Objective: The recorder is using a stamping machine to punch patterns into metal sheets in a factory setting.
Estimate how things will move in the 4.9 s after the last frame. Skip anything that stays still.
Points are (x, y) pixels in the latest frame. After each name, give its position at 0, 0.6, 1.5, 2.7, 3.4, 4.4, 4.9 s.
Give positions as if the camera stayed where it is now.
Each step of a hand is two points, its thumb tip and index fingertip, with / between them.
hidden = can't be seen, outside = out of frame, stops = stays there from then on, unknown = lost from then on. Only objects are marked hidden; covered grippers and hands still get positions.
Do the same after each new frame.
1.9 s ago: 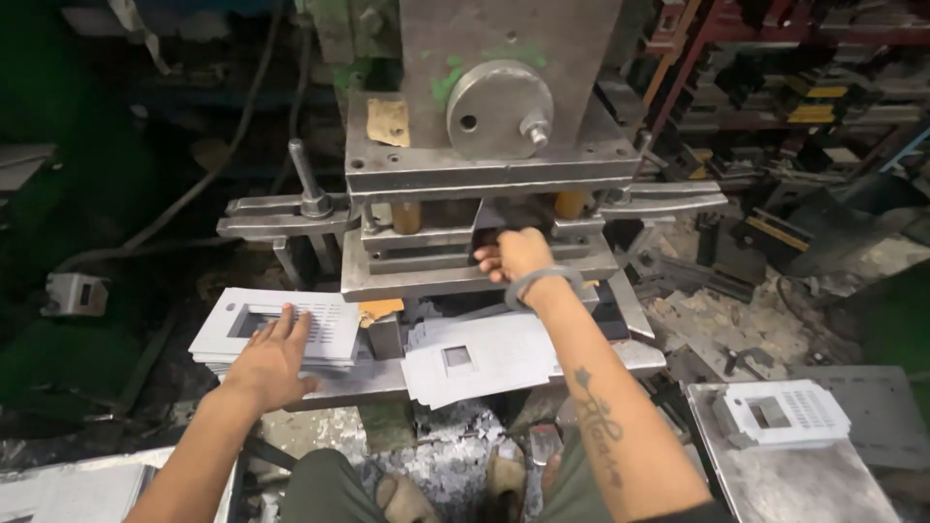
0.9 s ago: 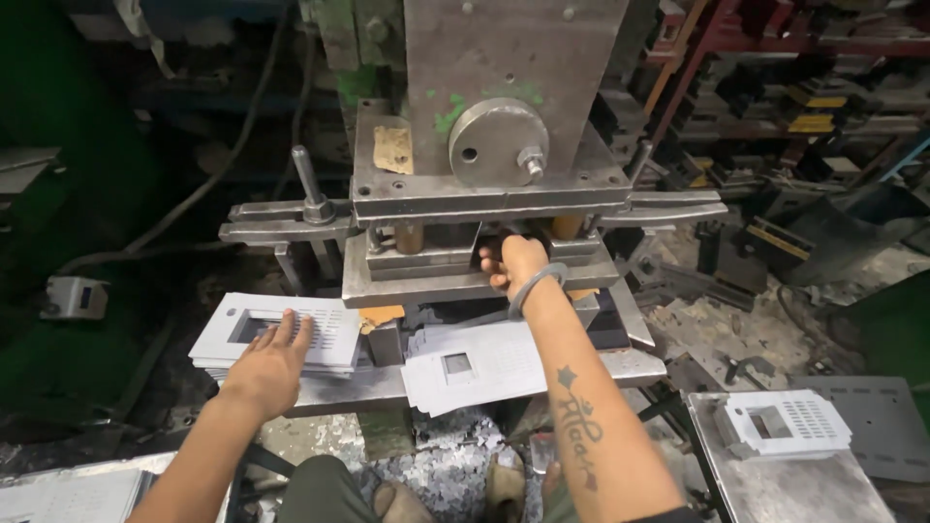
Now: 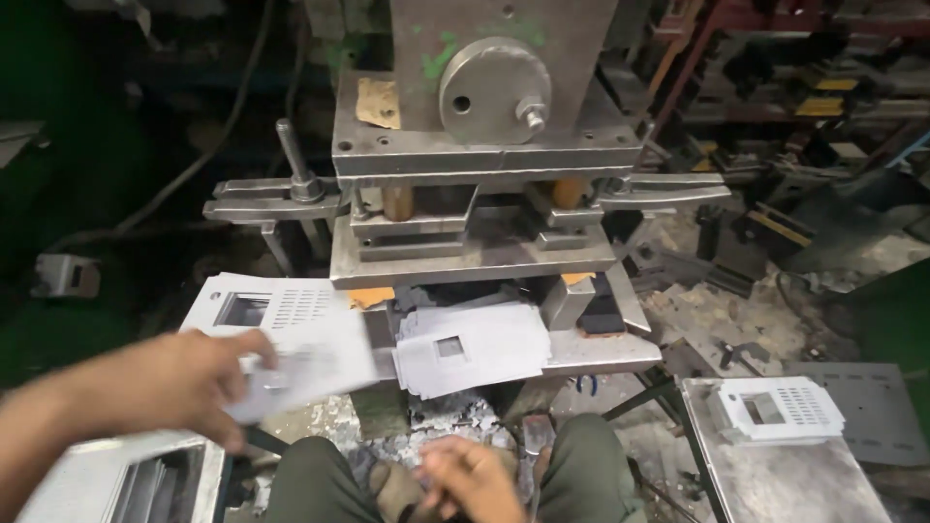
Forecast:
slotted metal sheet: (283, 370) (491, 275) (506, 218) (503, 225) (480, 343) (469, 349) (469, 349)
slotted metal sheet: (264, 305) (264, 305) (269, 319) (242, 320) (311, 306) (472, 250) (507, 209)
left hand: (247, 448)/(275, 375) (306, 369)/(294, 296) (238, 362)/(246, 334) (218, 390)/(230, 344) (287, 387)/(291, 346) (301, 354)/(290, 318) (266, 331)/(273, 318)
right hand: (434, 457)/(424, 454) (529, 291)/(522, 297) (502, 229)/(492, 232) (492, 241)/(481, 236) (509, 376)/(495, 383) (494, 253)/(491, 254) (492, 229)/(478, 234)

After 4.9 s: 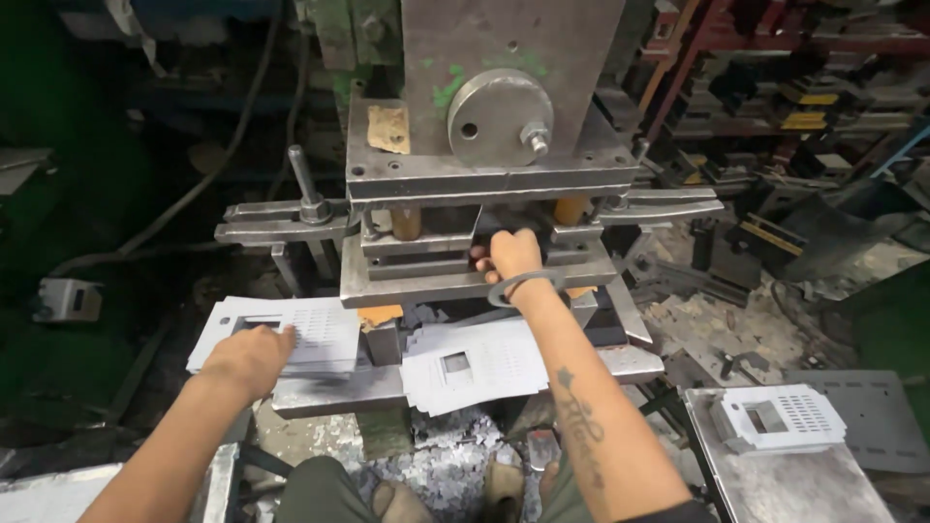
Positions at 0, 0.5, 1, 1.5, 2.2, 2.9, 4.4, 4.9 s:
slotted metal sheet: (511, 224) (508, 229) (512, 229) (512, 233) (499, 334) (466, 385) stops
slotted metal sheet: (279, 333) (279, 333) (279, 333) (279, 333) (267, 385) (474, 343) (503, 224) (509, 231)
left hand: (277, 349)/(283, 335) (263, 357)/(283, 333) (261, 356)/(285, 333) (258, 358)/(286, 328) (227, 404)/(266, 370) (328, 370)/(332, 311) (254, 391)/(256, 372) (260, 391)/(261, 370)
right hand: (498, 244)/(484, 249) (504, 251)/(496, 243) (501, 256)/(494, 249) (502, 256)/(495, 246) (529, 348)/(519, 360) (515, 356)/(504, 352) (504, 240)/(494, 238) (495, 250)/(485, 248)

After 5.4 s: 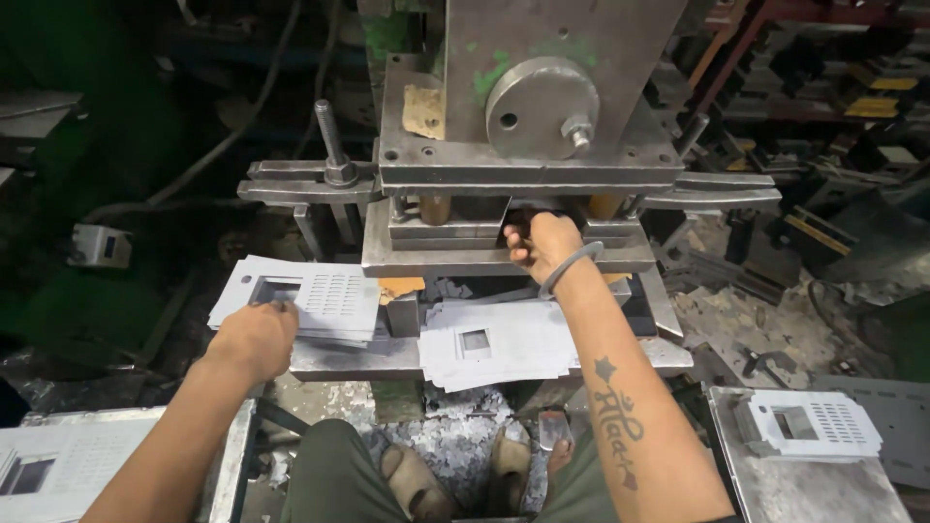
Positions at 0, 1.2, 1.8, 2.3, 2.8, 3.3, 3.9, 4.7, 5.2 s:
slotted metal sheet: (541, 215) (499, 344) (499, 344) (499, 344) (499, 344) (499, 344) (499, 344) (499, 344) hidden
slotted metal sheet: (298, 296) (303, 305) (451, 371) (523, 263) (545, 206) (551, 206) (545, 205) (515, 227) (495, 340)
left hand: (278, 341)/(283, 319) (263, 336)/(270, 310) (403, 439)/(400, 407) (338, 350)/(316, 294) (311, 373)/(298, 304) (319, 378)/(299, 304) (314, 378)/(298, 306) (308, 369)/(295, 301) (271, 333)/(294, 306)
right hand: (528, 226)/(516, 220) (521, 398)/(502, 420) (440, 406)/(425, 402) (538, 289)/(527, 286) (531, 222)/(519, 224) (532, 228)/(520, 226) (531, 226)/(518, 225) (535, 236)/(529, 245) (535, 389)/(520, 405)

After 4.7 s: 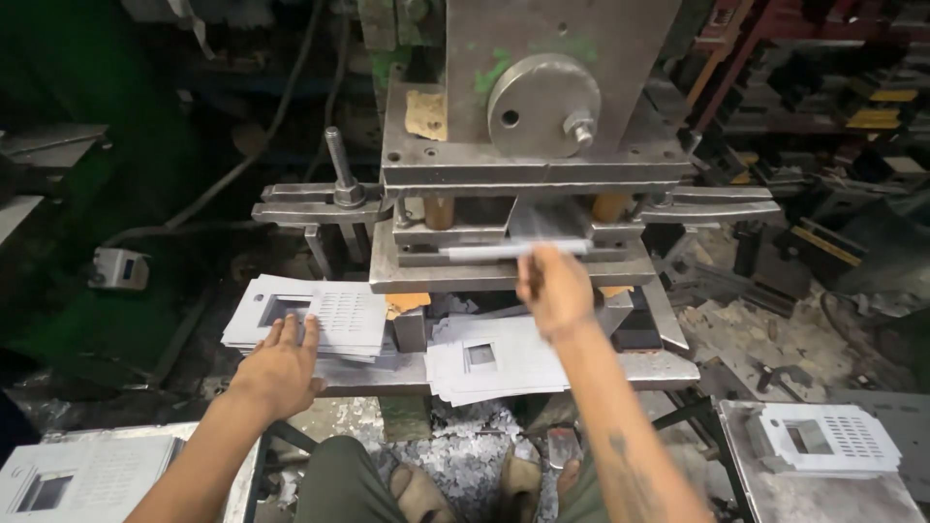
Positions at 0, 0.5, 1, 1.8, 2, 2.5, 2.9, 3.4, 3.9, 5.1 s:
slotted metal sheet: (520, 244) (501, 354) stops
slotted metal sheet: (310, 314) (312, 323) (320, 418) (540, 229) (541, 225) (545, 225) (547, 219) (551, 222) (546, 222) (544, 222)
left hand: (320, 383)/(309, 317) (285, 348)/(308, 322) (300, 479)/(320, 424) (326, 378)/(313, 315) (322, 386)/(312, 317) (319, 388)/(313, 317) (321, 388)/(314, 316) (321, 391)/(314, 318) (317, 385)/(312, 318) (276, 349)/(314, 313)
right hand: (540, 253)/(534, 262) (543, 404)/(529, 421) (476, 465)/(467, 470) (558, 269)/(546, 272) (536, 263)/(520, 267) (537, 239)/(522, 242) (529, 241)/(519, 235) (539, 243)/(531, 234) (535, 242)/(528, 236) (542, 241)/(534, 238)

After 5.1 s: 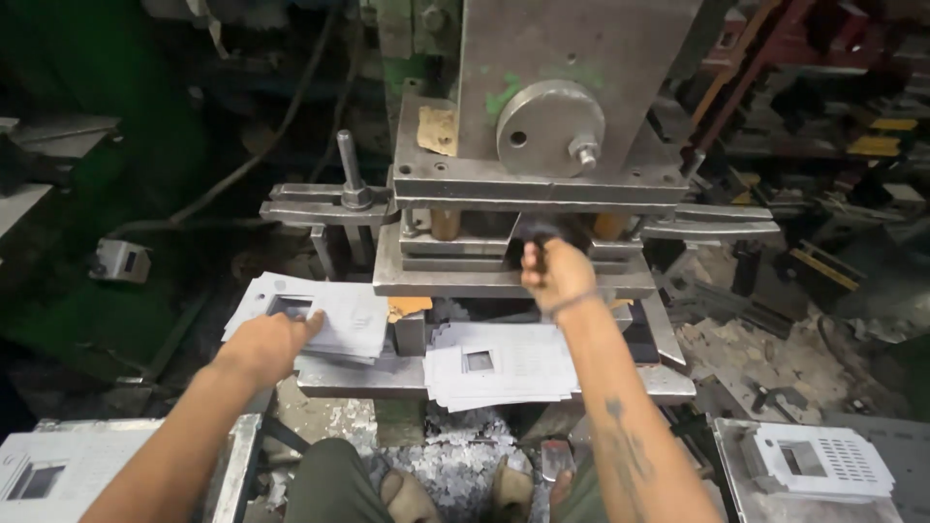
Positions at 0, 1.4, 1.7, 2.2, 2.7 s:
slotted metal sheet: (549, 232) (503, 361) stops
slotted metal sheet: (310, 312) (554, 240) (555, 237) (562, 232) (553, 231)
left hand: (280, 347)/(319, 313) (314, 368)/(304, 321) (304, 368)/(303, 324) (304, 367)/(303, 325) (292, 352)/(298, 330)
right hand: (547, 251)/(539, 248) (558, 270)/(549, 277) (539, 255)/(527, 259) (544, 253)/(538, 244) (538, 254)/(531, 246)

